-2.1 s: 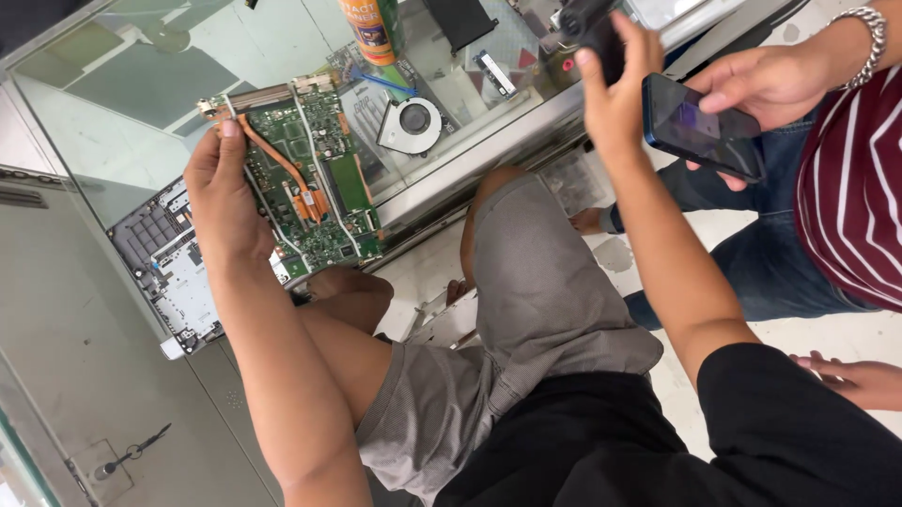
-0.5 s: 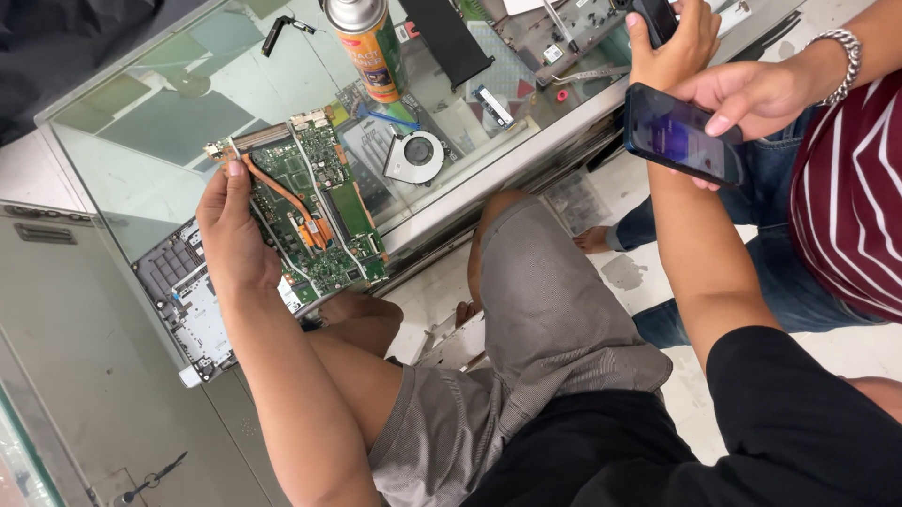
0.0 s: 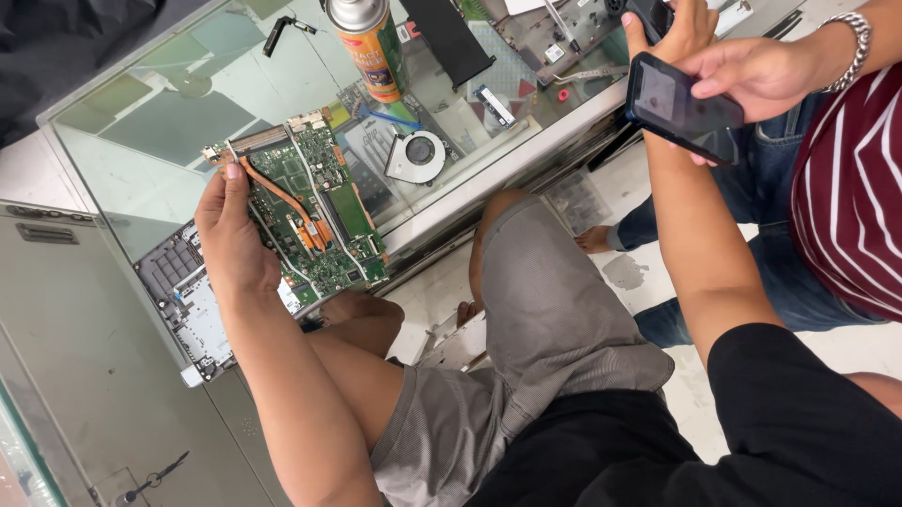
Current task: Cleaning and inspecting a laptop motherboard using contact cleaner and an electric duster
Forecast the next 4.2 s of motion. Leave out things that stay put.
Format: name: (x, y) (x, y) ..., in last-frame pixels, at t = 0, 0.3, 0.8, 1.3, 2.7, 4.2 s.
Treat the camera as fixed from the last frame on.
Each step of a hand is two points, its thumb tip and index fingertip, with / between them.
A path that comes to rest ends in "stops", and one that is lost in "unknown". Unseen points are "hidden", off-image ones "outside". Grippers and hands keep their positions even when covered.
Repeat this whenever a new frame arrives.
green laptop motherboard with copper heat pipe: (303, 211) (301, 213) (296, 215) (292, 211) (282, 225) (280, 223)
left hand: (234, 164)/(255, 163) (228, 166)/(245, 169) (227, 172)/(246, 169) (214, 174)/(231, 173) (194, 193)/(212, 192) (199, 187)/(206, 184)
right hand: (632, 17)/outside (627, 18)/outside (628, 61)/(680, 23) (611, 88)/(648, 52) (614, 261)/(637, 221) (839, 183)/(787, 140)

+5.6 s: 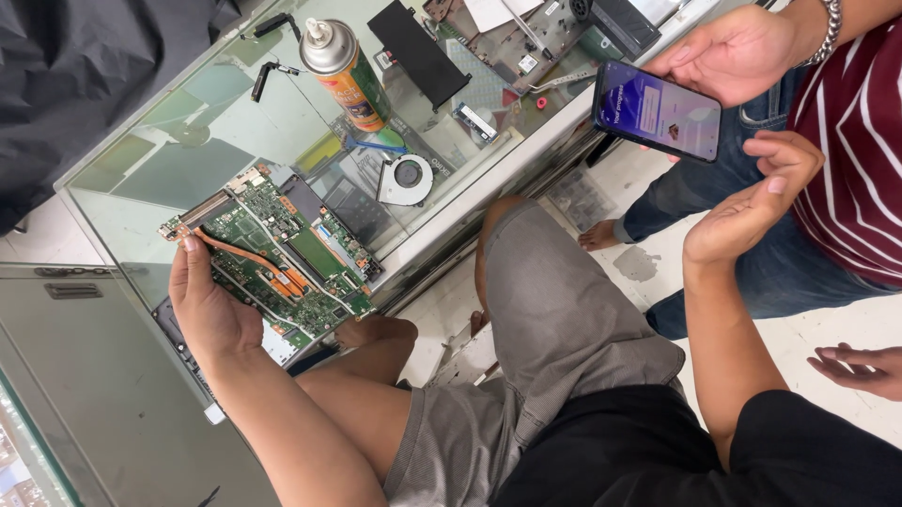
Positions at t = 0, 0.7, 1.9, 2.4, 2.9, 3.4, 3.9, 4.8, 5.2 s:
green laptop motherboard with copper heat pipe: (272, 261) (270, 262) (282, 257) (271, 263) (424, 199) (408, 90) (286, 154) (299, 116) (313, 109)
left hand: (191, 240)/(195, 234) (190, 240)/(195, 231) (202, 230)/(211, 220) (187, 239)/(194, 229) (359, 162)/(380, 161) (260, 187)/(316, 142) (208, 251)/(186, 197) (196, 281)/(182, 238) (203, 271)/(192, 230)
right hand: (780, 179)/(749, 153) (775, 178)/(745, 155) (670, 236)/(713, 161) (659, 203)/(709, 141) (482, 189)/(462, 165) (481, 132)/(472, 110) (379, 212)/(369, 182) (441, 143)/(454, 108) (451, 139)/(466, 100)

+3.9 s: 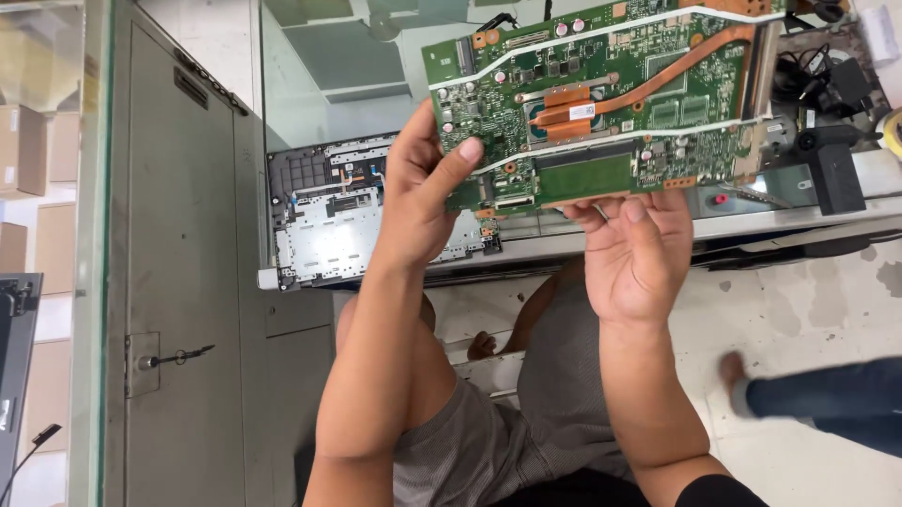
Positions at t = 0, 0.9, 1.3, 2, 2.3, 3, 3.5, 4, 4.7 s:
green laptop motherboard with copper heat pipe: (599, 106) (670, 83) (686, 85) (716, 93) (710, 102) (547, 144) (471, 162) (266, 213) (357, 280)
left hand: (464, 142)/(463, 84) (476, 163)/(492, 118) (491, 159)/(504, 117) (515, 160)/(510, 113) (521, 161)/(506, 141) (411, 128)/(411, 79) (412, 162)/(378, 117) (281, 229)/(196, 222) (371, 314)/(323, 308)
right hand: (626, 205)/(637, 174) (720, 182)/(755, 160) (730, 184)/(768, 160) (748, 196)/(785, 170) (749, 204)/(798, 176) (611, 176)/(608, 154) (557, 112)/(561, 106) (512, 270)/(496, 250) (447, 333)/(443, 300)

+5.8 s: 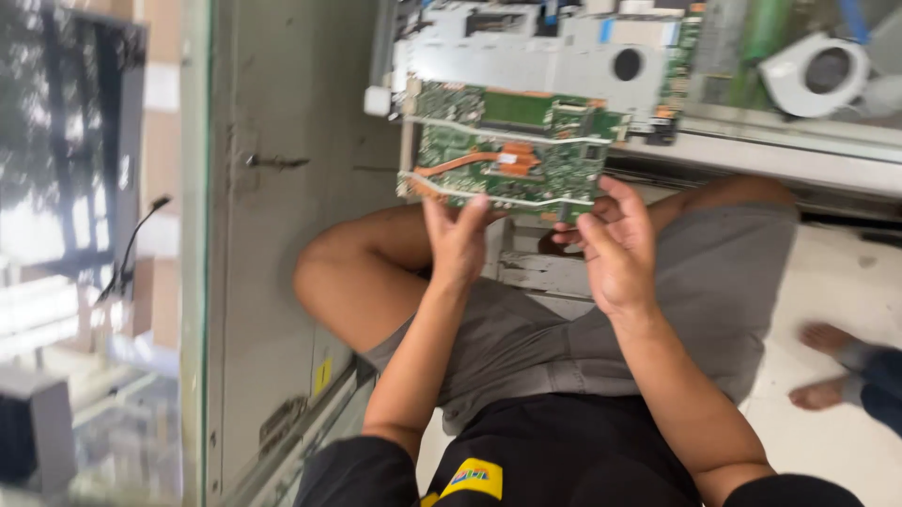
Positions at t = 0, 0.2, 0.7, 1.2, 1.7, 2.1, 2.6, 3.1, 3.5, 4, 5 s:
green laptop motherboard with copper heat pipe: (507, 149) (499, 162) (460, 132) (469, 164) (476, 204) (487, 188) (470, 105) (458, 100) (473, 95) (470, 106) (464, 106)
left hand: (487, 193)/(450, 175) (471, 182)/(448, 178) (428, 173)/(403, 173) (432, 205)/(416, 224) (437, 261)/(421, 262) (448, 237)/(434, 230) (433, 136)/(416, 136) (422, 122)/(407, 156) (439, 112)/(429, 138) (445, 154)/(454, 168) (392, 129)/(374, 97)
right hand: (587, 217)/(602, 179) (576, 228)/(594, 192) (636, 249)/(631, 220) (669, 288)/(665, 263) (708, 325)/(710, 303) (716, 332)/(722, 306) (741, 325)/(765, 295) outside (793, 319)/(803, 301) (651, 298)/(667, 272) (505, 196)/(498, 71)

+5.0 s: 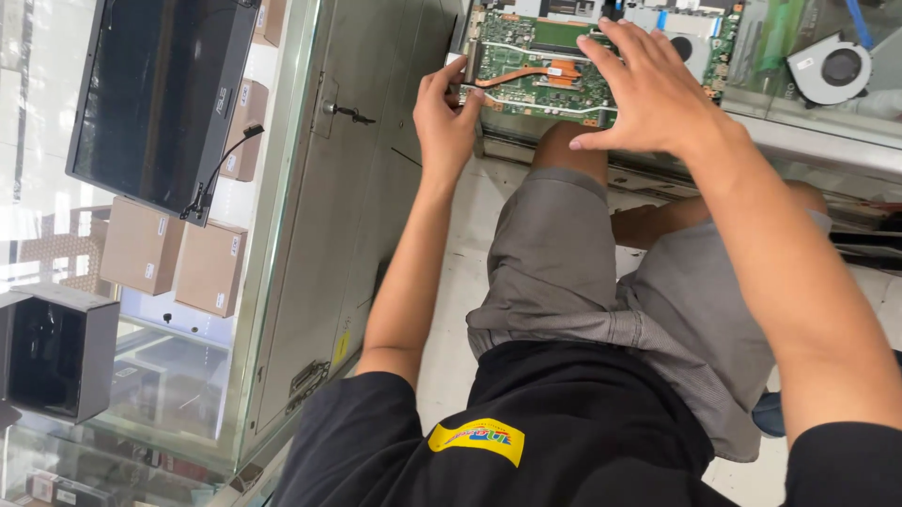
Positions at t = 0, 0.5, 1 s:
green laptop motherboard with copper heat pipe: (547, 68) (563, 89) (713, 173)
left hand: (475, 87)/(461, 58) (496, 130)/(474, 99) (697, 234)/(683, 184)
right hand: (576, 149)/(582, 38) (602, 165)/(597, 39) (661, 205)/(734, 123)

